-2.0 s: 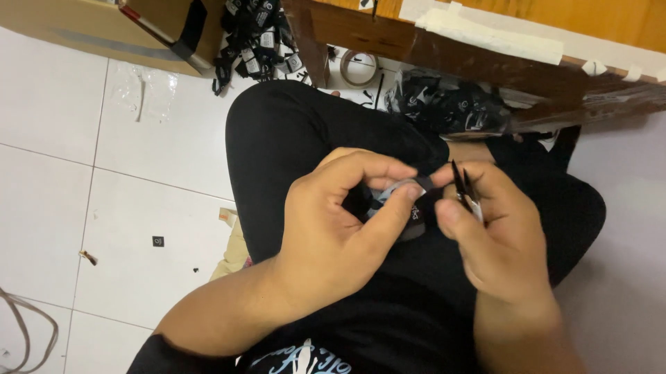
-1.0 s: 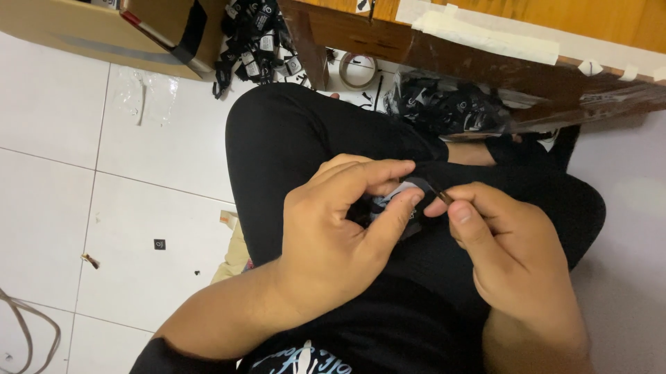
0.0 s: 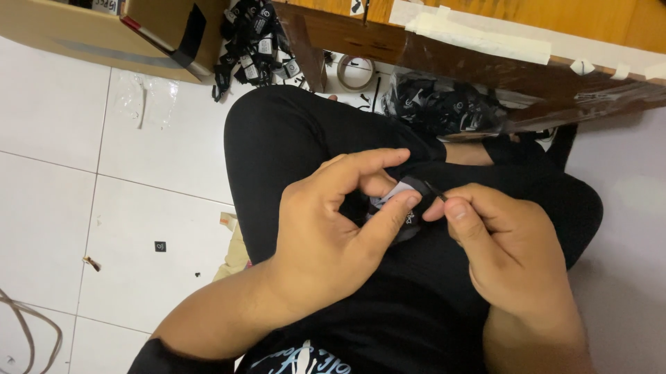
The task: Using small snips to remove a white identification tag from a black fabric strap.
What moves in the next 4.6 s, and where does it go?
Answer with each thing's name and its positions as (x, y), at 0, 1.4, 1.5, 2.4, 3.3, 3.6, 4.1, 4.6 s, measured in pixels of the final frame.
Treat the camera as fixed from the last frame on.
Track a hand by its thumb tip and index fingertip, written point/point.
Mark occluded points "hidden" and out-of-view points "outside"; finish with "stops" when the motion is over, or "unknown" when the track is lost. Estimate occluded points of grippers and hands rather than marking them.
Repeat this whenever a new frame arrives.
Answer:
small black thread snips: (440, 195) (436, 207) (436, 207) (438, 211) (439, 208) (436, 211) (435, 211) (440, 208)
black fabric strap with white tag: (400, 206) (396, 220) stops
left hand: (407, 199)/(402, 155) (414, 218)/(410, 157) (413, 218)/(408, 157) (413, 223)/(410, 158) stops
right hand: (452, 208)/(432, 222) (447, 215)/(435, 222) (447, 216)/(435, 222) (447, 220)/(432, 226) (452, 214)/(433, 229) (447, 221)/(430, 227) (446, 218)/(431, 227) (455, 216)/(434, 226)

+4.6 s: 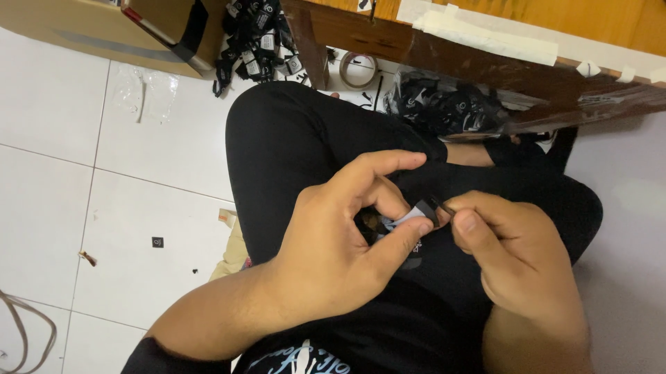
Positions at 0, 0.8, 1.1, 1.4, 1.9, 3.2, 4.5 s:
small black thread snips: (446, 209) (445, 216) (443, 218) (444, 219) (445, 217) (494, 214) (466, 238)
left hand: (421, 227)/(416, 158) (423, 227)/(419, 158) (423, 228)/(422, 158) (426, 230)/(425, 156) (425, 227)/(423, 156) (428, 233)/(418, 224) (419, 229)/(418, 218)
right hand: (462, 217)/(439, 226) (456, 227)/(436, 233) (451, 229)/(434, 231) (452, 226)/(433, 234) (453, 222)/(436, 237) (453, 223)/(449, 212) (439, 241)/(449, 221)

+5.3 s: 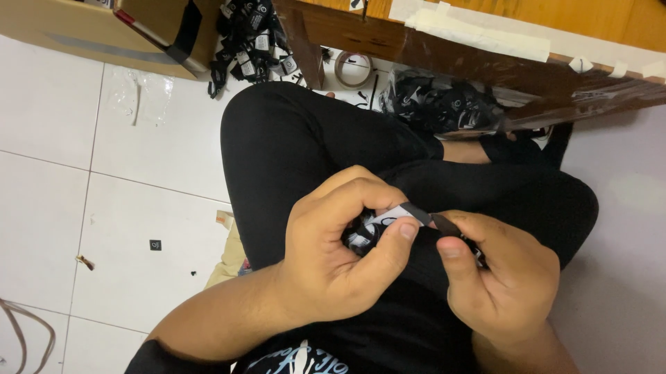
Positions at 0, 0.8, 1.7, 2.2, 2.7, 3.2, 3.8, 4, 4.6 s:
small black thread snips: (456, 233) (444, 226) (440, 203) (436, 200) (432, 200) (441, 195) (430, 205) stops
black fabric strap with white tag: (382, 222) (381, 222) (389, 202) (388, 202) (389, 203) (390, 208) (393, 217) stops
left hand: (408, 226)/(406, 216) (410, 221)/(408, 214) (406, 197)/(406, 201) (408, 198)/(401, 200) (407, 199)/(403, 202) (406, 203)/(409, 205) (410, 209)/(416, 209) stops
right hand: (433, 236)/(437, 219) (441, 240)/(429, 227) (457, 206)/(423, 217) (450, 208)/(419, 211) (443, 209)/(418, 218) (456, 210)/(427, 205) (442, 214)/(419, 220) stops

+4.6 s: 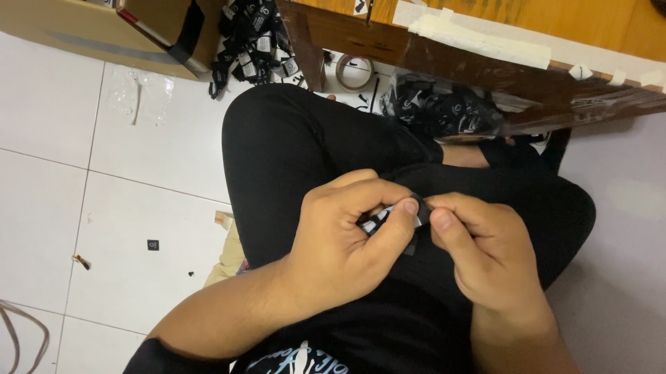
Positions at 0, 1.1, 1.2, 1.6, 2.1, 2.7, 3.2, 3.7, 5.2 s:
small black thread snips: (429, 208) (471, 193) (467, 191) (467, 190) (464, 176) (462, 208) (483, 211) (490, 203) (448, 234)
black fabric strap with white tag: (392, 217) (409, 199) (406, 197) (412, 193) (417, 196) (404, 194) (399, 215) (410, 217) (394, 208)
left hand: (410, 208)/(416, 211) (432, 264)/(416, 239) (428, 235)/(407, 235) (415, 206)/(403, 191) (416, 214)/(405, 208) (408, 205)/(398, 159) (424, 221)/(414, 173) (430, 233)/(433, 178) (415, 216)/(418, 209)
right hand: (438, 214)/(418, 220) (440, 208)/(435, 200) (436, 207)/(432, 196) (435, 204)/(428, 190) (448, 193)/(447, 202) (480, 207)/(433, 198) (461, 228)/(446, 213) (454, 219)/(452, 206) (467, 238)/(420, 241)

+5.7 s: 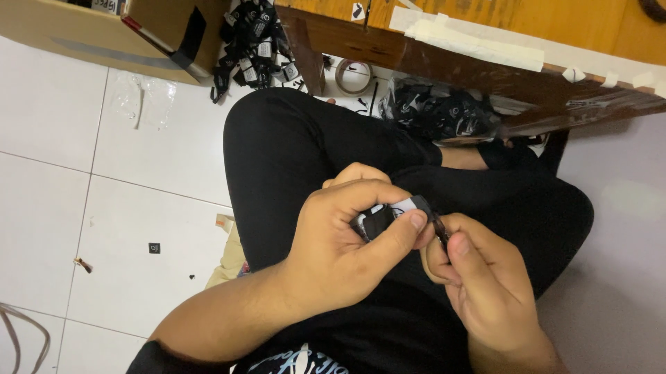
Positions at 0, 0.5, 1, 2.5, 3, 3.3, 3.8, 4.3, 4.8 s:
small black thread snips: (440, 231) (438, 225) (435, 224) (433, 222) (433, 219) stops
left hand: (419, 221)/(422, 222) (415, 216)/(415, 213) (416, 214)/(414, 217) stops
right hand: (457, 235)/(415, 247) (453, 232)/(413, 242) (449, 230)/(423, 254) (447, 231)/(418, 245) stops

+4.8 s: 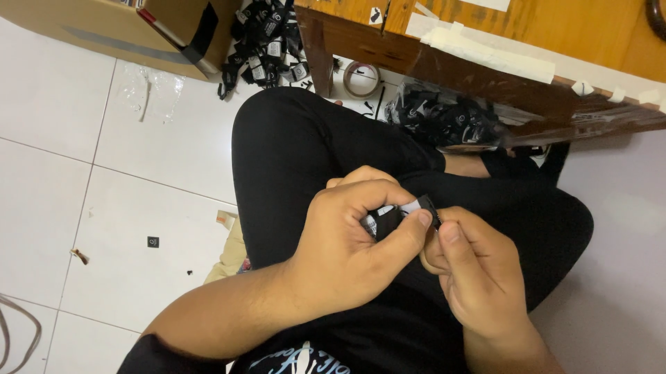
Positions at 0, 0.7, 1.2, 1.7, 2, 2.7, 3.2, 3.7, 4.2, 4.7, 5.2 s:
small black thread snips: (437, 218) (435, 220) (436, 218) (433, 219) (435, 217) (443, 220) (471, 211) (481, 217) (507, 229) (495, 222) (456, 205)
black fabric strap with white tag: (396, 215) (395, 215) (394, 217) (394, 218) (396, 220) (394, 218) (418, 213) (429, 210) (435, 214) (432, 218) (411, 213)
left hand: (421, 221)/(420, 221) (419, 219)/(418, 222) (419, 222)/(415, 225) (418, 222)/(413, 224) (419, 227)/(417, 230) (421, 222)/(420, 218) (438, 271)/(452, 261) (430, 230)/(402, 237) (425, 219)/(421, 207) (427, 216)/(423, 207) (421, 218)/(411, 175)
right hand: (447, 231)/(418, 245) (445, 231)/(423, 255) (445, 232)/(422, 253) (442, 229)/(415, 246) (442, 230)/(420, 248) (457, 229)/(437, 258) (453, 229)/(440, 208) (445, 228)/(439, 217) (451, 225)/(477, 202) (447, 227)/(454, 196) (468, 220)/(434, 203)

